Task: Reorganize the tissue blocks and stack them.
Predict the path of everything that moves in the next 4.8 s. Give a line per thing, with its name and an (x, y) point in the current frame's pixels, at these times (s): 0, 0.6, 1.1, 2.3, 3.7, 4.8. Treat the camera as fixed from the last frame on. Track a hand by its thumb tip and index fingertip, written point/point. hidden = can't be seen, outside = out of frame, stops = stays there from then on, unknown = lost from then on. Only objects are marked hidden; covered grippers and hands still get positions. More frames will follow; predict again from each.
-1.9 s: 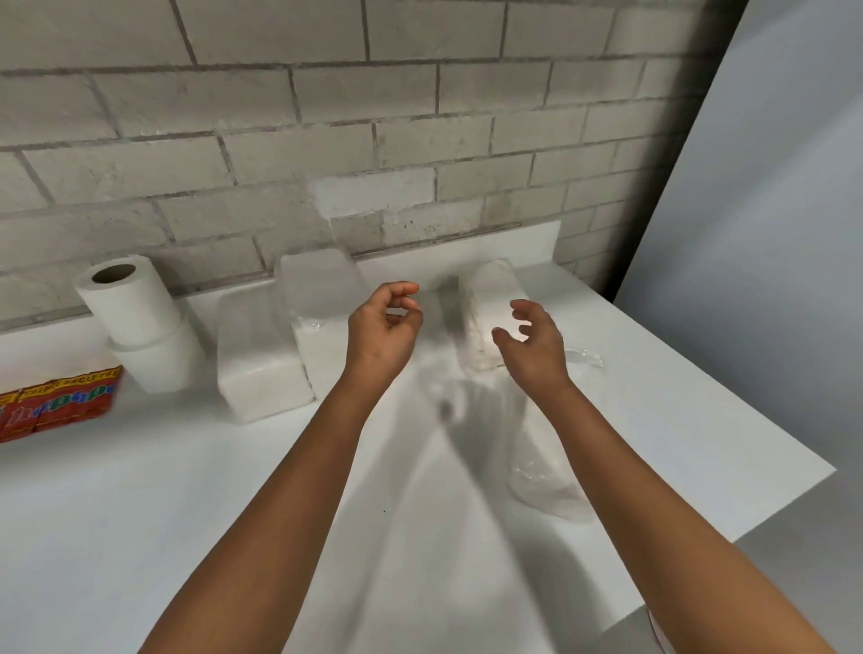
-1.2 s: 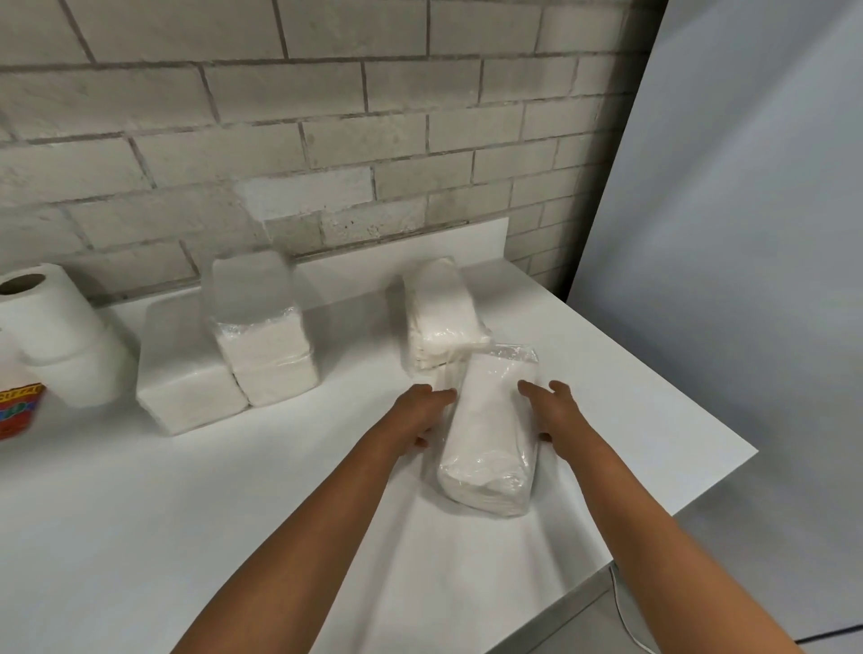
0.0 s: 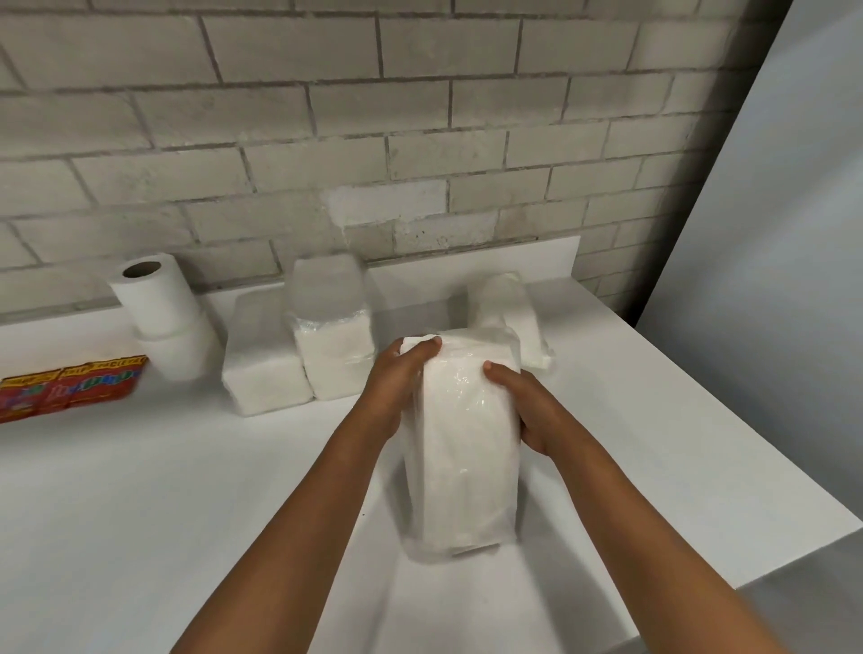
white tissue block in clear plastic wrap: (464, 440) (420, 451) (425, 471) (417, 427) (334, 446) (271, 343)
left hand: (437, 340)/(437, 336) (368, 304)/(381, 323) (373, 334)/(383, 324) (383, 345)/(396, 350) (297, 355)/(310, 353) (235, 314)/(237, 327)
right hand: (477, 365)/(462, 368) (428, 379)/(420, 370) (434, 390)/(416, 388) (426, 345)/(411, 350) (327, 366)/(307, 370) (304, 345)/(286, 351)

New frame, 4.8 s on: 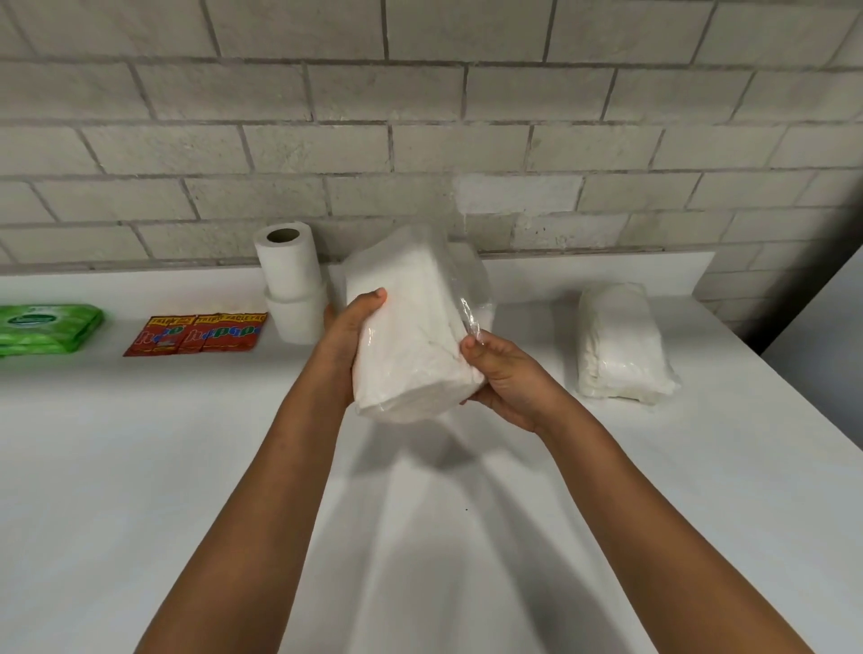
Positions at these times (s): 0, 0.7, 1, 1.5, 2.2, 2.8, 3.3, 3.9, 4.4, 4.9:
white tissue block in clear plastic wrap: (413, 325) (405, 309) (402, 298) (400, 300) (411, 302) (418, 308) (409, 315) (417, 327) (407, 331) (377, 308)
left hand: (390, 292)/(374, 303) (380, 291)/(402, 292) (390, 284)/(398, 282) (399, 288)/(392, 281) (410, 291)/(400, 281) (408, 299)/(410, 291) (400, 303)/(403, 289) (408, 313)/(416, 305) (381, 290)/(408, 308) (349, 295)/(373, 300)
right hand: (459, 334)/(437, 337) (475, 332)/(481, 329) (497, 333)/(490, 315) (446, 343)/(436, 345) (465, 342)/(442, 355) (452, 335)/(440, 328) (427, 331)/(432, 309) (434, 346)/(425, 319) (420, 344)/(411, 324) (424, 305)/(437, 290)

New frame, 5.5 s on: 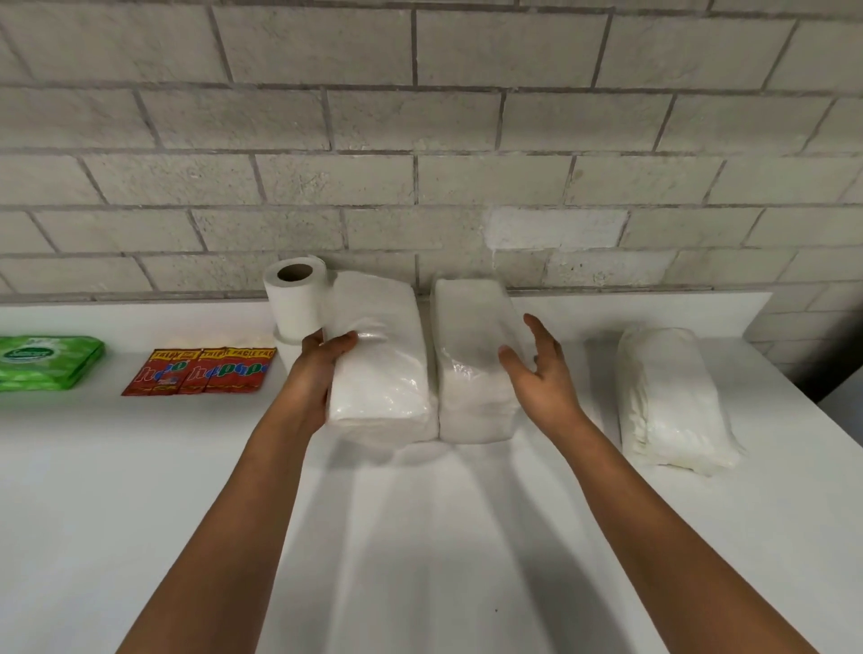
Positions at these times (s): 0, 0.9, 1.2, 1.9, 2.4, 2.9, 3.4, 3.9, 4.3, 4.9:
white tissue block in clear plastic wrap: (380, 351) (400, 331) (398, 332) (396, 332) (389, 325) stops
left hand: (358, 335)/(346, 327) (384, 307)/(380, 322) (326, 321)/(345, 324) (332, 341)/(358, 329) (335, 385)/(353, 366) (334, 359)/(334, 346) (420, 341)/(430, 325) (596, 368)/(610, 354) (646, 397)/(631, 386) (663, 411)/(626, 401)
right hand: (501, 346)/(520, 314) (500, 357)/(510, 332) (507, 349)/(529, 330) (501, 345)/(498, 337) (512, 372)/(507, 366) (519, 367)/(517, 368) (563, 390)/(578, 370) (693, 398)/(703, 380) (742, 420)/(750, 405) (706, 424)/(722, 415)

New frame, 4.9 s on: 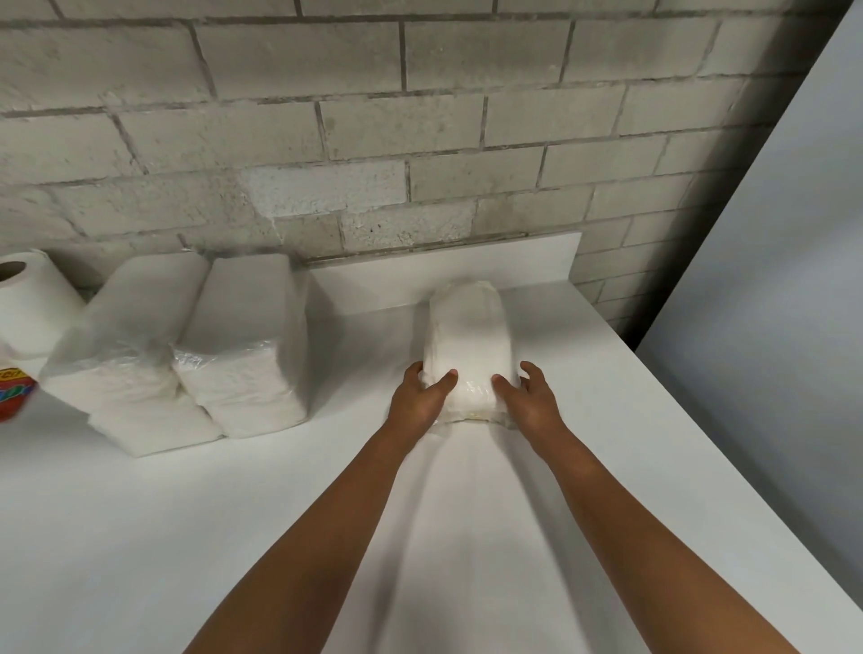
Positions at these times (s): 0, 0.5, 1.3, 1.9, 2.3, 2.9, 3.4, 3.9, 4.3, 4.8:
rounded white tissue block in loose plastic wrap: (469, 352) (473, 353) (358, 305) (234, 274) (223, 281) (215, 271) (213, 276) stops
left hand: (453, 370)/(431, 363) (457, 384)/(434, 357) (329, 344)/(309, 319) (192, 300)/(175, 280) (180, 291)/(160, 284) (134, 267)/(155, 295) (136, 275)/(151, 315) (142, 312)/(143, 288) (149, 308)/(143, 286) (113, 327)/(133, 301)
right hand: (494, 376)/(520, 362) (494, 389)/(507, 368) (389, 339)/(401, 306) (265, 294)/(273, 274) (245, 284)/(260, 277) (245, 265)/(258, 261) (239, 284)/(265, 269) (244, 309)/(276, 282) (242, 309)/(278, 285) (266, 329)/(273, 313)

